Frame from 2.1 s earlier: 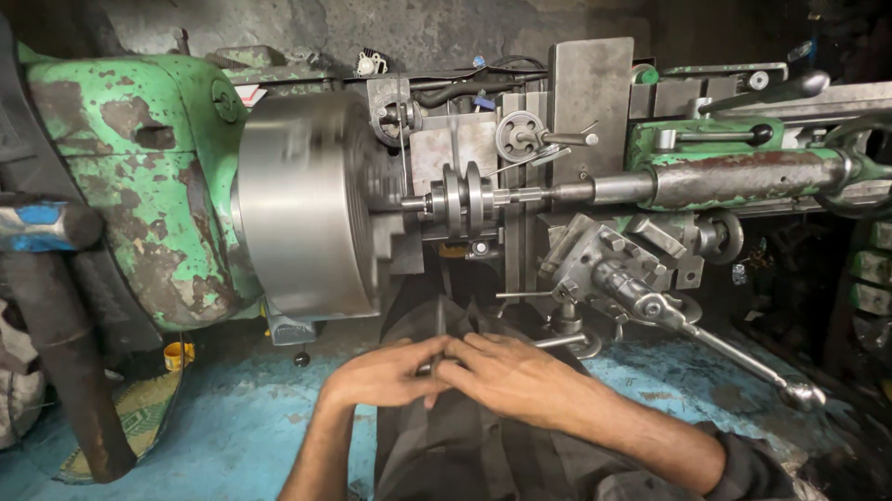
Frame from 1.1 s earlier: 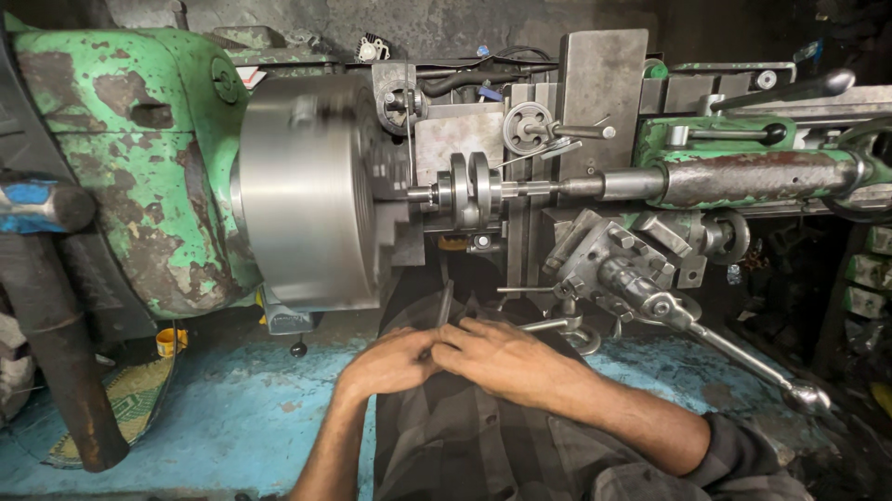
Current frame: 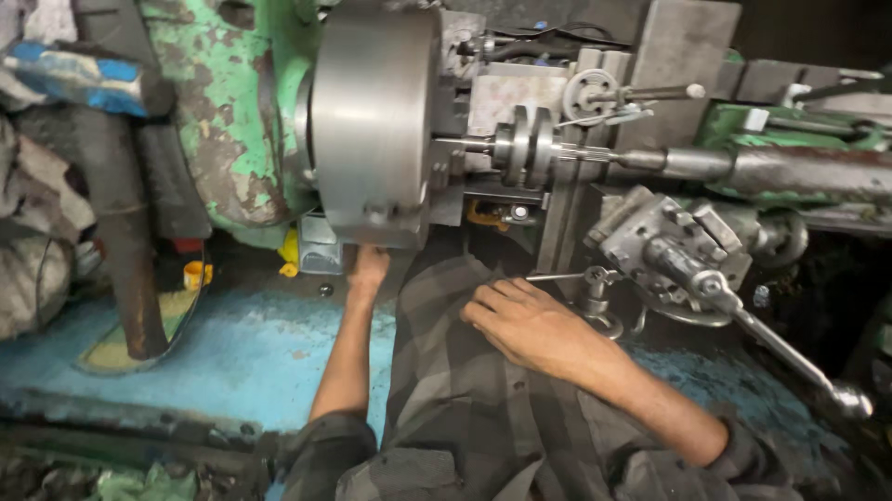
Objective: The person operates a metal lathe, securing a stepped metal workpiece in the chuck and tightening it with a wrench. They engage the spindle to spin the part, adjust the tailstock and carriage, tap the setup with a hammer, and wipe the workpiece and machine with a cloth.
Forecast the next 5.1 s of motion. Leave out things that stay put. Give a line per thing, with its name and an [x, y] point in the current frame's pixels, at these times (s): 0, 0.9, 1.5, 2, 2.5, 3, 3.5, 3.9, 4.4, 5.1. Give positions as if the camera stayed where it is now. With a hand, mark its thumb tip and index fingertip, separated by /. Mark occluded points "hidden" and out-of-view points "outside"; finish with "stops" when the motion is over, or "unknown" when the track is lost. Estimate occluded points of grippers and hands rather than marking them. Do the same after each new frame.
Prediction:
small steel crankshaft: [527, 146] [527, 146] [527, 146] [527, 146] [527, 146] [527, 146] [527, 146] [520, 133] [516, 133] [510, 129]
thin metal rod: [433, 255] [410, 239] [407, 242] hidden hidden hidden hidden hidden hidden hidden
left hand: [383, 241]/[379, 235] [383, 224]/[377, 205] [377, 235]/[375, 207] [366, 208]/[365, 200] [364, 222]/[362, 214] [403, 224]/[387, 210] [556, 185]/[566, 155] [551, 151]/[541, 103] [545, 145]/[538, 104] [542, 145]/[538, 99]
right hand: [481, 333]/[471, 318] [592, 133]/[592, 69] [592, 125]/[593, 89] [591, 120]/[596, 86] [584, 123]/[592, 91] [597, 106]/[614, 66] [612, 108]/[662, 61] [608, 110]/[643, 88] [617, 90]/[637, 87] [625, 75]/[640, 87]

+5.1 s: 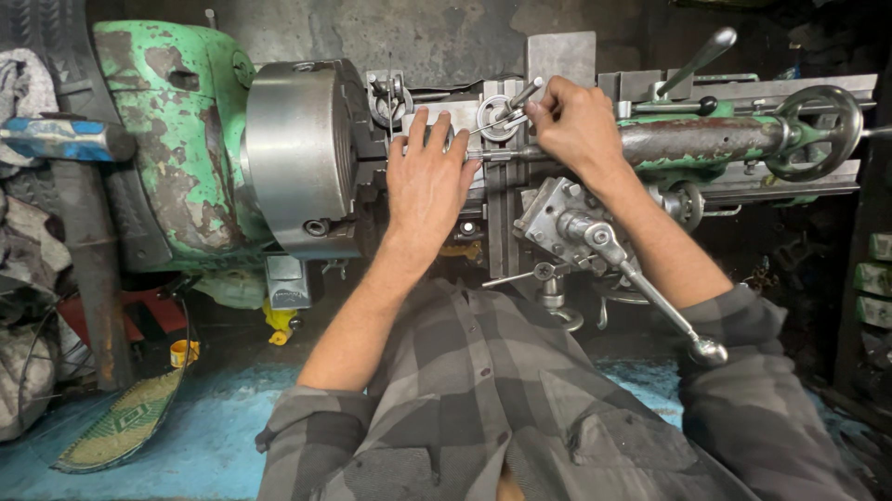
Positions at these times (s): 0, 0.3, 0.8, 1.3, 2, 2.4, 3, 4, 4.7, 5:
large steel lathe chuck: [307, 159] [307, 159] [307, 159] [308, 160] [311, 162] [313, 163] [316, 165] [321, 171] stops
left hand: [474, 169]/[462, 132] [473, 173]/[459, 126] [411, 231]/[416, 226] [296, 208]/[289, 187] [297, 209]/[291, 191] [298, 207]/[291, 189] [299, 206]/[293, 188] [337, 270]/[337, 267] [279, 290]/[269, 285] [300, 293]/[271, 283]
right hand: [533, 104]/[548, 112] [533, 97]/[547, 108] [513, 148]/[504, 135] [517, 158]/[510, 146] [528, 158]/[514, 147] [529, 157]/[513, 146] [530, 155]/[512, 143] [598, 138]/[587, 130] [725, 231]/[747, 221] [732, 221]/[759, 210]

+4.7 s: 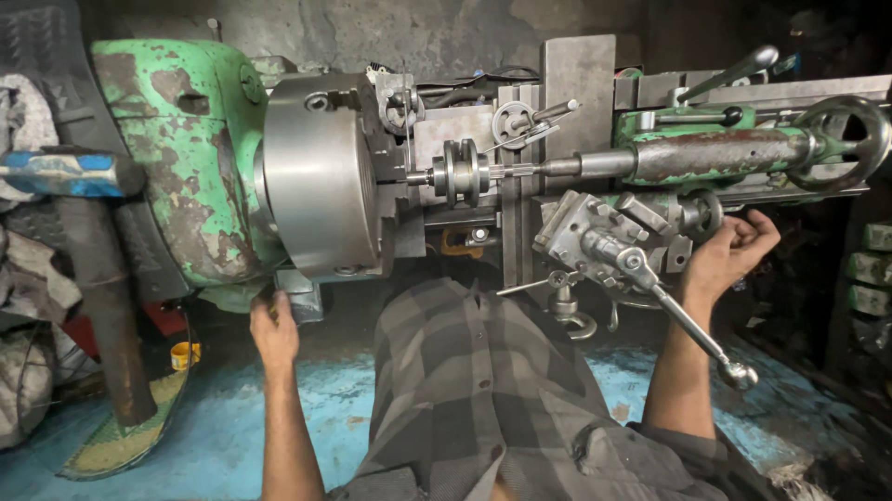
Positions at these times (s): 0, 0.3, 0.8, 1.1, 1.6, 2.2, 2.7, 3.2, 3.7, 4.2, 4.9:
left hand: [282, 293]/[271, 288] [303, 295]/[272, 286] [321, 302]/[282, 282] [325, 296]/[274, 282] stops
right hand: [730, 227]/[752, 217] [737, 217]/[766, 208] [685, 156]/[688, 149] [596, 118]/[602, 66] [580, 122]/[572, 75] [583, 115]/[578, 81] [577, 119]/[581, 68] [570, 127]/[570, 74] [574, 124]/[580, 69] [570, 128]/[569, 77] [569, 126]/[567, 77]

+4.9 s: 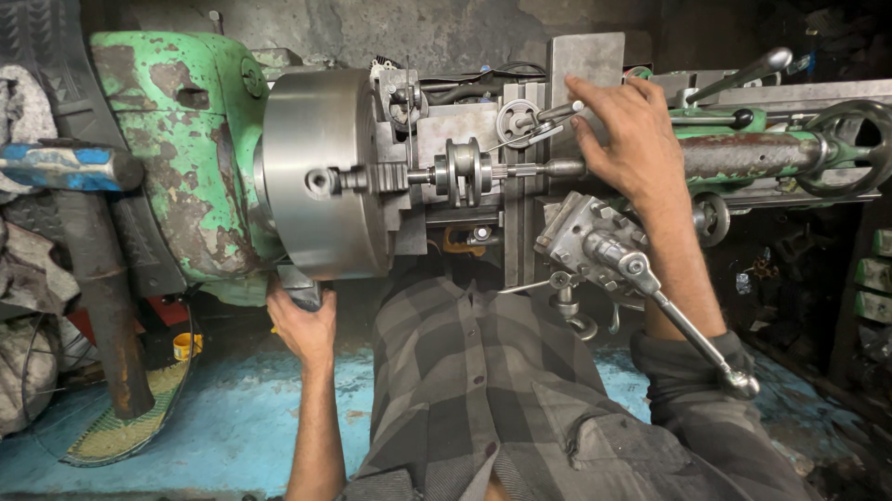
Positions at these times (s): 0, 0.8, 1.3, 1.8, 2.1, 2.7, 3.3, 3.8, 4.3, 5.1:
tailstock handwheel: [847, 146] [847, 146] [847, 146] [847, 146] [847, 146] [847, 146] [844, 103] [843, 107] [837, 98] [831, 94]
left hand: [329, 290]/[273, 273] [291, 283]/[272, 277] [290, 282]/[272, 275] [324, 289]/[288, 270] [338, 266]/[294, 256] [344, 242]/[296, 228] stops
right hand: [575, 124]/[575, 74] [592, 113]/[591, 72] [590, 109]/[591, 72] [589, 101]/[591, 64] [591, 85]/[594, 49] [683, 52]/[679, 34] outside [890, 85]/[882, 77] outside/[886, 49] [879, 53]/[877, 69]

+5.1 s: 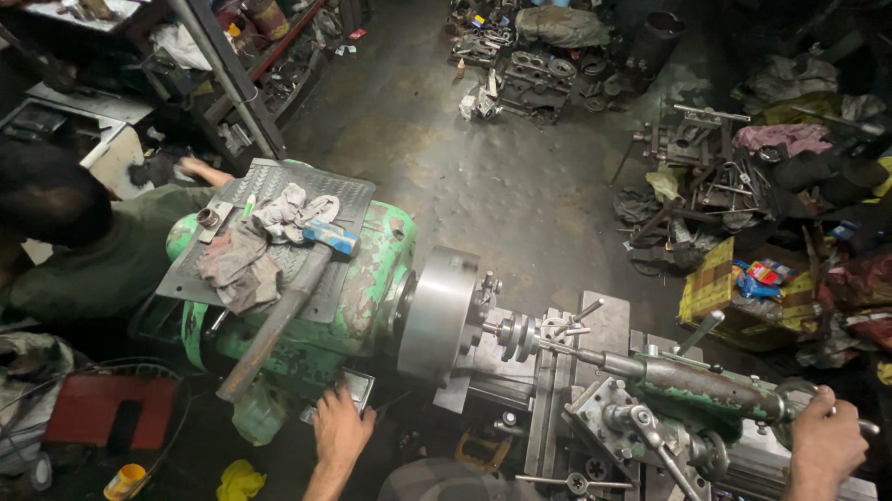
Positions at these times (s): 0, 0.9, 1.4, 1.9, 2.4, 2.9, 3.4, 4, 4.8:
round-base surface gauge with pointer: [559, 327] [559, 327] [560, 333] [556, 342] [555, 349] stops
left hand: [369, 409]/[340, 378] [361, 420]/[327, 392] [358, 426]/[323, 401] [350, 435]/[311, 412] [346, 443]/[305, 417] [348, 440]/[307, 412] [332, 429]/[315, 403] [336, 455]/[316, 407] [386, 385]/[380, 347]
right hand: [823, 389]/[831, 405] [633, 372]/[629, 341] [560, 356]/[551, 320] [557, 367]/[548, 333] [555, 374]/[547, 345] [555, 361]/[548, 330] [571, 357]/[564, 363] [715, 377]/[702, 368] [707, 377]/[690, 365]

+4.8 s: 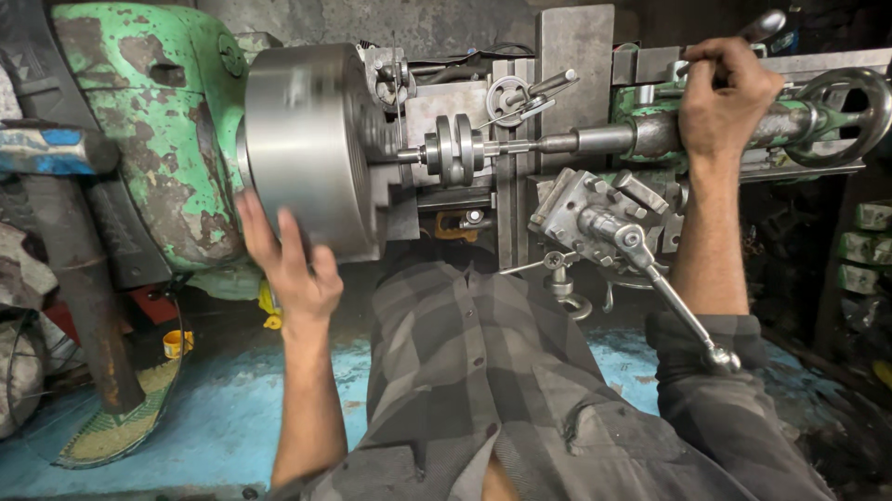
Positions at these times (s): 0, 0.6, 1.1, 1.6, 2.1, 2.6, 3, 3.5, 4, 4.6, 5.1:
large steel lathe chuck: [312, 153] [318, 153] [318, 153] [316, 152] [312, 152] [311, 153] [311, 153] [312, 154] [314, 139] [335, 118] [335, 118]
small steel crankshaft: [453, 149] [453, 150] [453, 150] [453, 150] [453, 149] [454, 149] [453, 150] [453, 150] [455, 137] [452, 120] [452, 120]
left hand: [317, 245]/[279, 214] [250, 85]/[261, 50] [244, 79]/[260, 45] [241, 79]/[257, 43] [237, 108]/[233, 68] [304, 236]/[275, 253] [279, 214]/[238, 199] [270, 198]/[247, 218] [307, 227]/[296, 241] [298, 208]/[280, 202] outside
right hand: [713, 68]/[692, 59] [718, 66]/[694, 58] [718, 63]/[692, 56] [718, 65]/[693, 58] [715, 67]/[690, 59] [716, 65]/[693, 53] [719, 69]/[695, 54] [721, 62]/[696, 52] [714, 44]/[691, 31] [718, 11]/outside outside

